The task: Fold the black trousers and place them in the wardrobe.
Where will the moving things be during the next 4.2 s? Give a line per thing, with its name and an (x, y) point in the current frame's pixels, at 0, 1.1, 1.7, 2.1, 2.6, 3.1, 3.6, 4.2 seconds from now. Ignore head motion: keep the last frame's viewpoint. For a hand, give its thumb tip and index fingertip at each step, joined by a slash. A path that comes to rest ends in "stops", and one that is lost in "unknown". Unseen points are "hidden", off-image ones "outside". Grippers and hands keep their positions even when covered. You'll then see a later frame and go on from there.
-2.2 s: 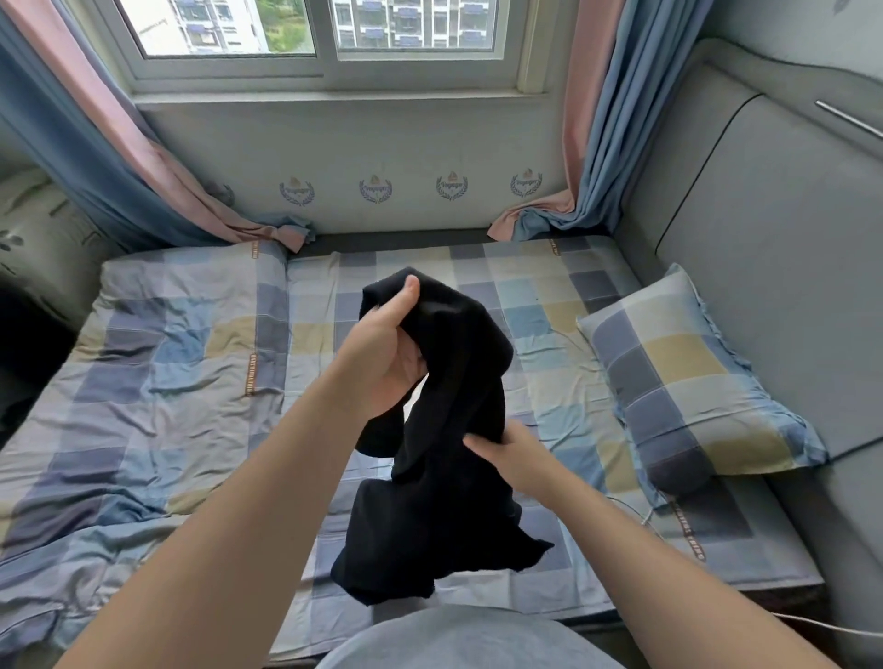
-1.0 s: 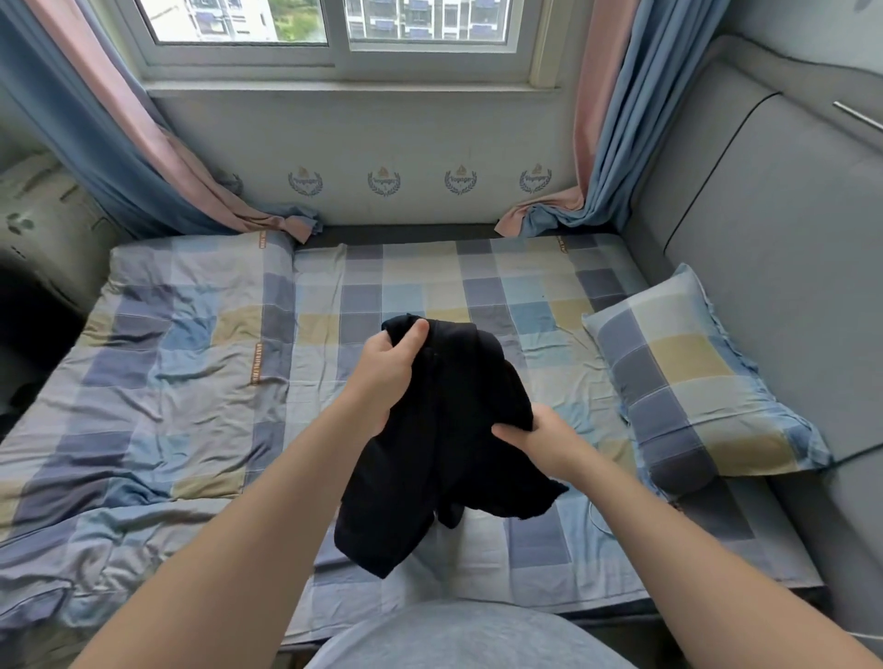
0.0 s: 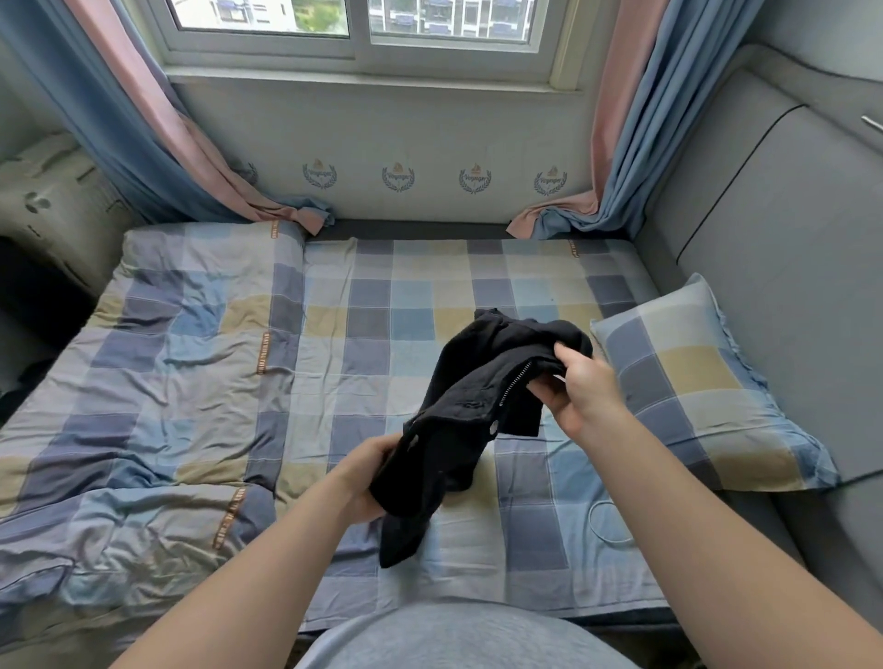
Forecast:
black trousers: (466, 407) (425, 460) (454, 434) (419, 465) (419, 494) (435, 507) (428, 507) (433, 497)
left hand: (423, 440)/(434, 459) (418, 360)/(385, 331) (366, 415)/(375, 427) (411, 373)/(412, 387) (437, 395)/(428, 404) (333, 471)/(343, 462) (299, 490)/(310, 480) (246, 517)/(249, 500)
right hand: (551, 346)/(544, 339) (469, 357)/(471, 380) (552, 331)/(544, 353) (469, 419)/(506, 381) (431, 432)/(438, 414) (520, 432)/(513, 419) (569, 467)/(557, 458) (594, 472)/(580, 457)

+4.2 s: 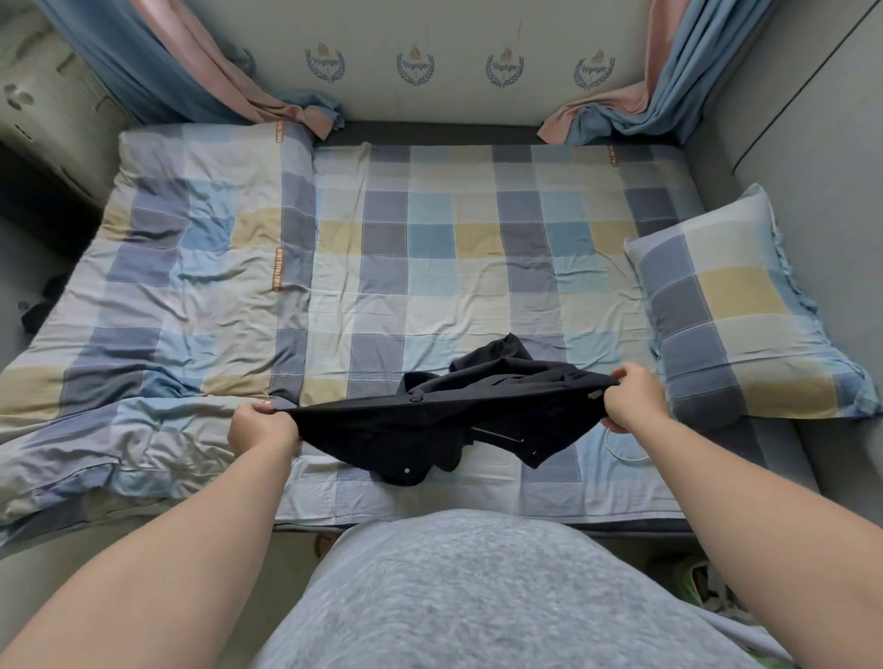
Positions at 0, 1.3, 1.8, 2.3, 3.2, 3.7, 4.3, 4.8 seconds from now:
black trousers: (455, 414) (422, 99) outside outside outside outside outside outside
left hand: (270, 427)/(272, 411) outside unknown
right hand: (626, 394)/(610, 380) outside outside outside unknown

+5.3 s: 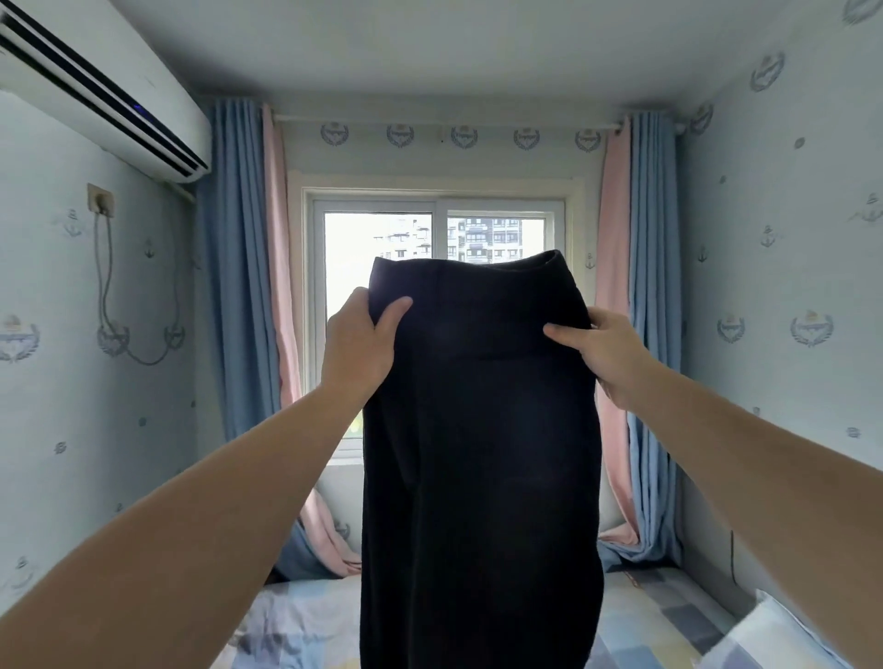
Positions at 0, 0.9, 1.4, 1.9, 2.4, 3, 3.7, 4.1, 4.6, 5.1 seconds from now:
black trousers: (483, 476) (429, 644) outside outside outside outside outside outside outside outside
left hand: (401, 295)/(389, 307) (334, 502)/(330, 511) (331, 611)/(328, 621) outside outside outside outside outside outside outside
right hand: (544, 328)/(549, 313) (448, 508)/(456, 501) (401, 611)/(403, 608) outside outside outside outside outside outside outside

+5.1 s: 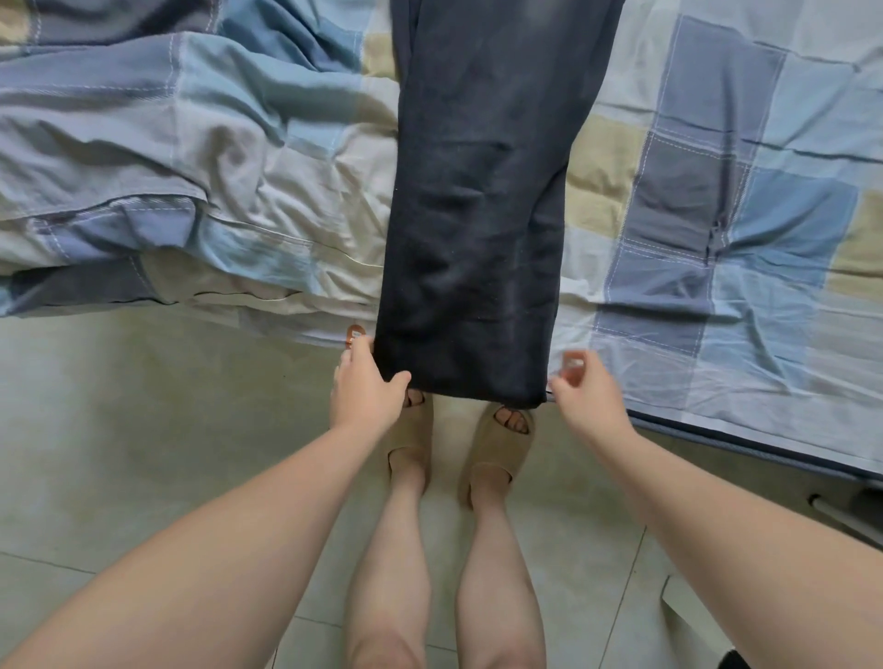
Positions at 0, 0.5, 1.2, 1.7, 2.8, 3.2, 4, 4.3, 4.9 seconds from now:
black trousers: (486, 166) (482, 183) (487, 180) (492, 113) outside outside (503, 115) (492, 144) (498, 139)
left hand: (403, 371)/(377, 346) (427, 346)/(416, 335) (367, 539)/(360, 487) outside/(225, 616) outside unknown
right hand: (552, 376)/(559, 359) (516, 365)/(519, 353) (634, 610)/(655, 576) outside outside outside outside outside (636, 117)/(589, 150)

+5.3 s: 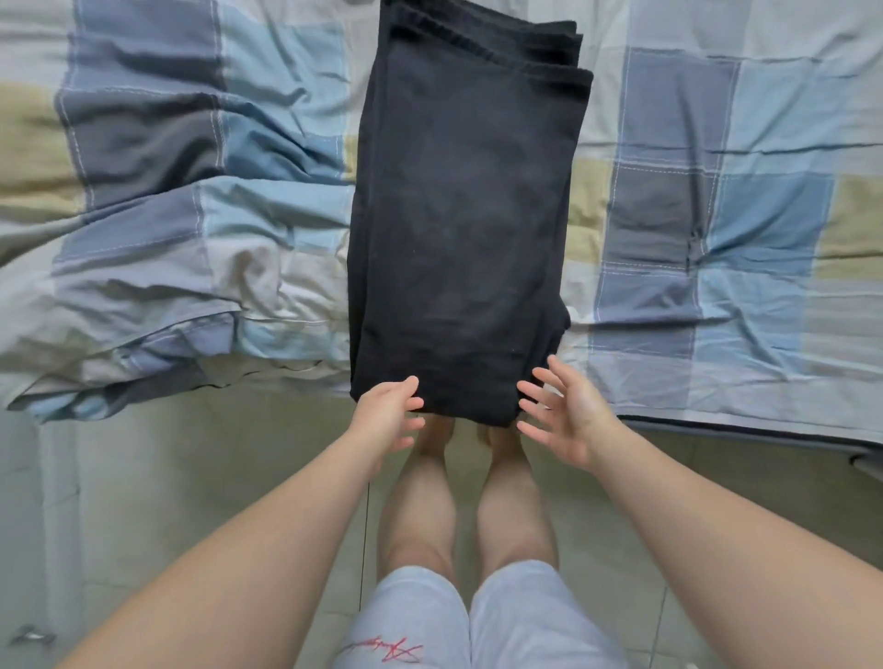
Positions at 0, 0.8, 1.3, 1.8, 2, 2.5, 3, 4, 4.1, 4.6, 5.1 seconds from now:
black trousers: (466, 221) (459, 251) (467, 242) (479, 105) (492, 103) (491, 115) (484, 125) (480, 261) (488, 301) (601, 607) hidden
left hand: (414, 377)/(416, 388) (391, 388)/(387, 398) (386, 385)/(368, 365) (324, 126)/(365, 148) outside/(384, 32) (477, 67)/outside (455, 116)/(390, 43) (434, 231)/(414, 226) (435, 273)/(412, 274) (502, 501)/(459, 447) unknown
right hand: (542, 360)/(528, 372) (497, 405)/(523, 403) (558, 385)/(570, 369) (646, 153)/(633, 157) (661, 63)/(624, 71) (525, 79)/(567, 31) (527, 134)/(572, 79) (549, 263)/(540, 288) (558, 309)/(549, 330) (736, 656)/(702, 604) unknown

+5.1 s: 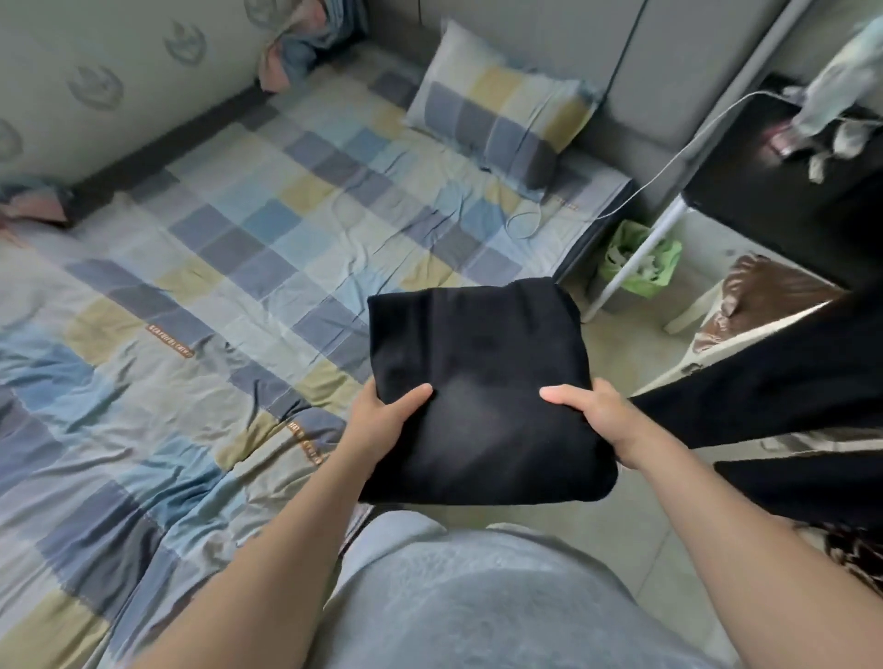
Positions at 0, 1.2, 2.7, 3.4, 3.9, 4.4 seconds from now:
black trousers: (486, 393) outside outside outside outside outside
left hand: (430, 387)/(412, 376) outside outside outside outside outside
right hand: (540, 394)/(549, 385) outside outside outside outside outside

